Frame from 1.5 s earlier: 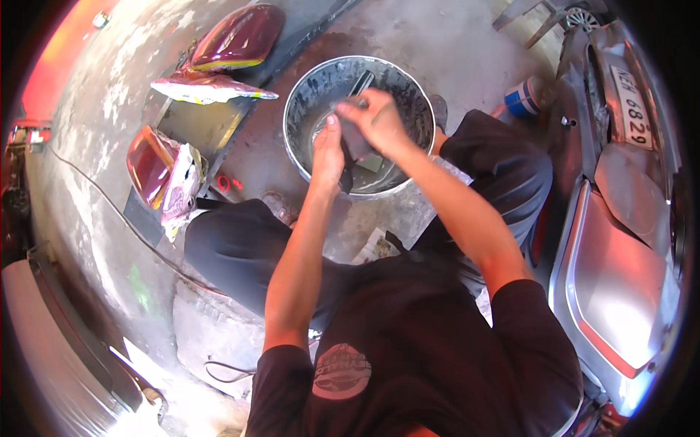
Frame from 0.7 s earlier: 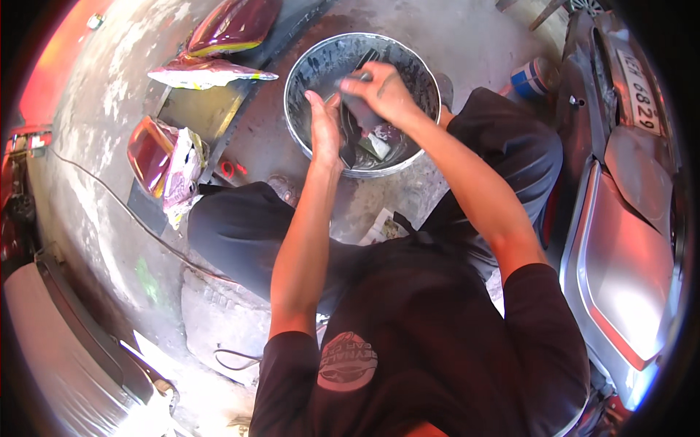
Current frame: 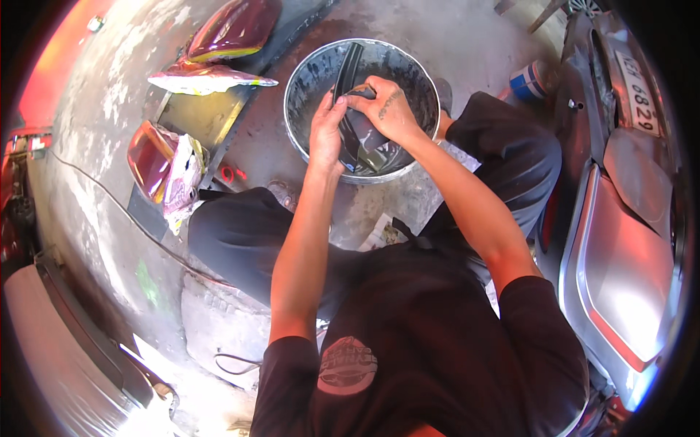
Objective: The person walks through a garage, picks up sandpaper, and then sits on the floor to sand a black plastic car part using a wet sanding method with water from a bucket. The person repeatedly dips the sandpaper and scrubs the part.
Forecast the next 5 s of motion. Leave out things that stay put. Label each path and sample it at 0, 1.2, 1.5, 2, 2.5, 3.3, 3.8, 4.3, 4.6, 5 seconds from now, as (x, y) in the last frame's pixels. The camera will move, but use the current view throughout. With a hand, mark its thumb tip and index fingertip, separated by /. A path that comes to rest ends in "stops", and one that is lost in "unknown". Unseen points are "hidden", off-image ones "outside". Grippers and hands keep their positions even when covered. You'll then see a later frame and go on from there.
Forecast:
black plastic car trim piece: (343, 109) (353, 114) (358, 114) (349, 112) (343, 117) (351, 120) (355, 123) (360, 120) (337, 107) (324, 94)
folded gray sandpaper: (361, 105) (366, 77) (374, 80) (362, 86) (366, 130) (360, 105) (367, 69) (375, 64) (353, 121) (356, 113)
left hand: (336, 96)/(341, 87) (350, 118)/(340, 89) (357, 117)/(349, 88) (350, 107)/(337, 83) (330, 96)/(323, 80) (335, 102)/(350, 102) (341, 103)/(359, 109) (345, 103)/(367, 110) (325, 99)/(342, 97) (302, 89)/(327, 84)
right hand: (347, 101)/(361, 99) (349, 78)/(359, 79) (357, 69)/(363, 71) (347, 86)/(353, 85) (352, 127)/(365, 117) (349, 92)/(360, 89) (351, 67)/(358, 63) (365, 53)/(375, 52) (345, 109)/(351, 99) (364, 122)/(359, 109)

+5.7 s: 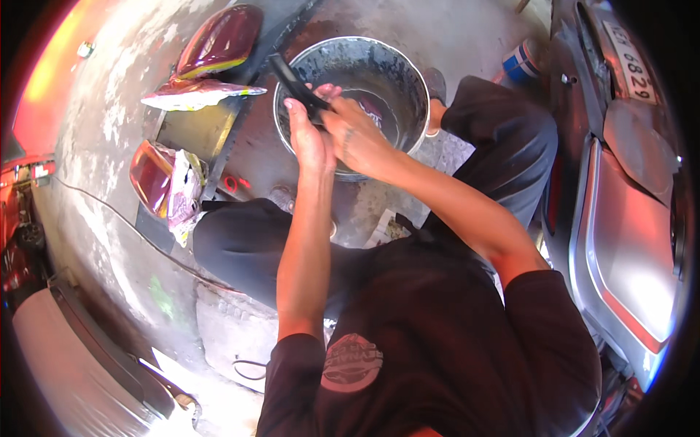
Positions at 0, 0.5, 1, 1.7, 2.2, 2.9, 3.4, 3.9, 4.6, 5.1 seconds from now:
black plastic car trim piece: (307, 97) (295, 95) (298, 101) (287, 96) (285, 101) (289, 95) (291, 88) (312, 102) (312, 103) (323, 94)
folded gray sandpaper: (329, 115) (344, 116) (340, 129) (337, 111) (362, 104) (347, 105) (351, 110) (330, 133) (316, 127) (325, 113)
left hand: (284, 103)/(308, 90) (268, 97)/(298, 84) (272, 104)/(307, 93) (258, 100)/(295, 86) (274, 88)/(288, 85) (286, 88)/(302, 88) (285, 82)/(303, 87) (283, 86)/(312, 93) (295, 90)/(318, 100) (306, 95)/(327, 94)
right hand: (332, 135)/(325, 123) (343, 124)/(338, 112) (350, 143)/(333, 117) (342, 126)/(331, 109) (355, 102)/(349, 97) (334, 113)/(343, 105) (341, 115)/(341, 107) (326, 140)/(330, 126) (315, 139)/(319, 127) (316, 118)/(323, 111)

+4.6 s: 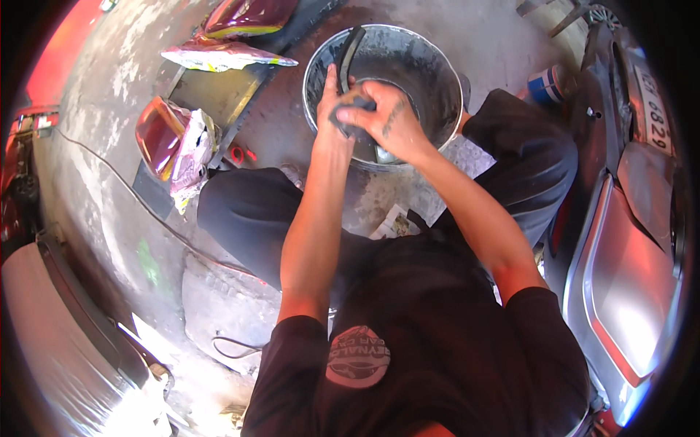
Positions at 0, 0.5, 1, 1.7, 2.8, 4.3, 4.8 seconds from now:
black plastic car trim piece: (345, 83) (359, 76) (358, 78) (349, 87) (365, 97) (352, 85) (352, 89)
folded gray sandpaper: (350, 107) (360, 95) (374, 72) (363, 96) (387, 60) (378, 103) (373, 106)
left hand: (329, 66)/(351, 81) (341, 73)/(362, 76) (341, 64)/(367, 69) (334, 72)/(353, 73) (354, 82)/(369, 77) (330, 76)/(354, 80) (337, 74)/(361, 76)
right hand: (347, 119)/(352, 108) (352, 98)/(358, 93) (366, 79)/(372, 70) (357, 95)/(369, 88) (379, 52)/(383, 52) (366, 111)/(370, 97) (366, 106)/(374, 95)

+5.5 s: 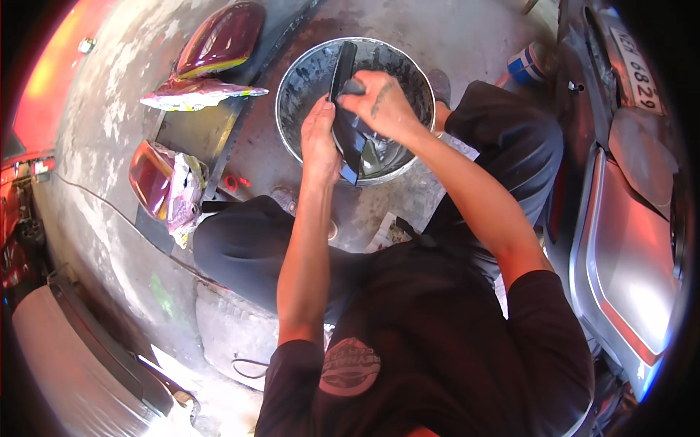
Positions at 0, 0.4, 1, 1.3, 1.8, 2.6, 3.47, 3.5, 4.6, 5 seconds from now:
black plastic car trim piece: (342, 115) (349, 120) (344, 118) (339, 116) (347, 119) (329, 99) (338, 121) (339, 123) (341, 133) (341, 156)
folded gray sandpaper: (352, 91) (361, 73) (358, 106) (357, 111) (364, 113) (398, 85) (349, 115) (350, 104) (360, 71) (343, 113)
left hand: (328, 101)/(344, 92) (337, 107)/(345, 92) (333, 105)/(341, 90) (330, 104)/(336, 88) (336, 104)/(343, 88) (272, 93)/(319, 78) (312, 93)/(317, 82) (314, 95)/(319, 86) (336, 109)/(338, 95) (349, 131)/(353, 112)
right hand: (343, 87)/(356, 79) (350, 80)/(356, 71) (346, 103)/(347, 94) (350, 117)/(347, 106) (355, 116)/(358, 105) (382, 97)/(388, 93) (333, 120)/(341, 109) (335, 110)/(345, 100) (347, 77)/(352, 63) (350, 115)/(350, 102)

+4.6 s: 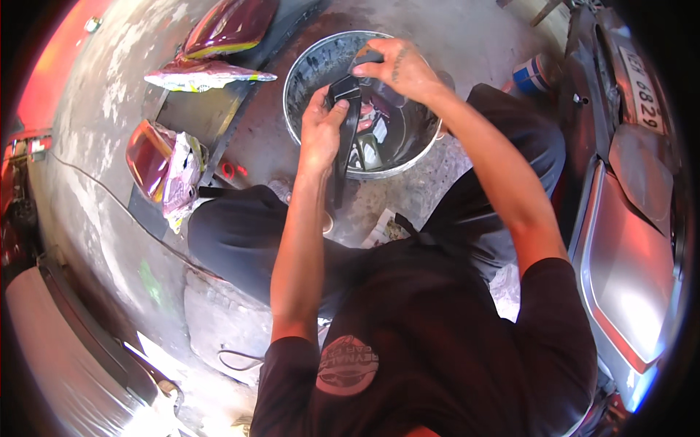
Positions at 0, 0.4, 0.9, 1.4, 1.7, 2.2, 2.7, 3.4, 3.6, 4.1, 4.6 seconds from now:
black plastic car trim piece: (348, 126) (346, 149) (350, 150) (361, 154) (362, 149) (359, 136) (361, 136) (351, 139) (345, 128) (342, 131) (333, 140)
folded gray sandpaper: (372, 66) (352, 106) (352, 99) (366, 102) (378, 89) (381, 85) (372, 81) (359, 97) (382, 76) (355, 94) (336, 108)
left hand: (346, 101)/(348, 88) (356, 124)/(361, 106) (358, 127)/(364, 110) (369, 132)/(376, 115) (369, 129)/(375, 111) (357, 118)/(358, 100) (357, 115)/(358, 99) (351, 117)/(353, 100) (339, 101)/(343, 90) (314, 98)/(328, 89) (307, 103)/(321, 89)
right hand: (359, 71)/(364, 58) (359, 109)/(360, 96) (359, 110)/(362, 96) (367, 114)/(369, 100) (370, 105)/(371, 92) (361, 85)/(371, 83) (359, 79)/(363, 78) (357, 102)/(357, 89) (364, 81)/(365, 75) (340, 96)/(338, 94) (327, 106)/(323, 101)

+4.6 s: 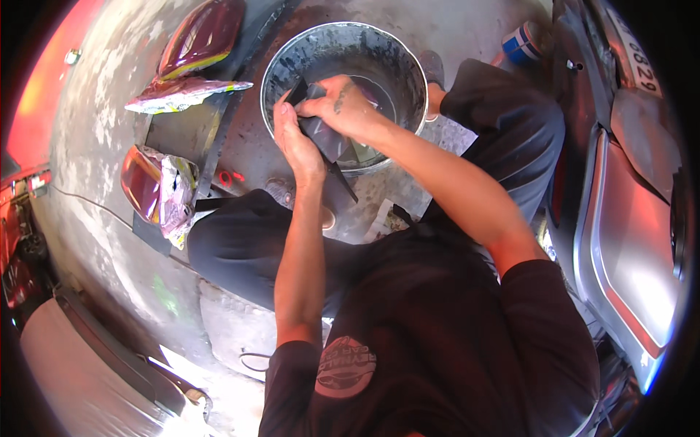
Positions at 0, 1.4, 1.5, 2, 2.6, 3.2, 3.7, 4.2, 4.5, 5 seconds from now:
black plastic car trim piece: (317, 140) (327, 142) (327, 141) (335, 129) (328, 123) (322, 121) (325, 128) (318, 126) (309, 99) (323, 96)
folded gray sandpaper: (316, 107) (337, 73) (335, 72) (337, 111) (331, 96) (318, 87) (334, 114) (326, 98) (326, 132) (336, 87)
left hand: (285, 107)/(299, 90) (317, 102)/(329, 103) (318, 104)/(332, 105) (293, 94)/(322, 83) (296, 90)/(323, 78) (286, 96)/(310, 80) (291, 93)/(318, 78) (276, 93)/(313, 75) (258, 96)/(287, 73) (311, 91)/(309, 74)
right hand: (306, 106)/(302, 101) (319, 76)/(327, 77) (321, 73)/(328, 76) (335, 118)/(342, 104) (329, 103)/(344, 92) (319, 103)/(331, 90) (325, 116)/(338, 103) (319, 116)/(328, 106) (321, 146)/(330, 132) (325, 88)/(334, 86)

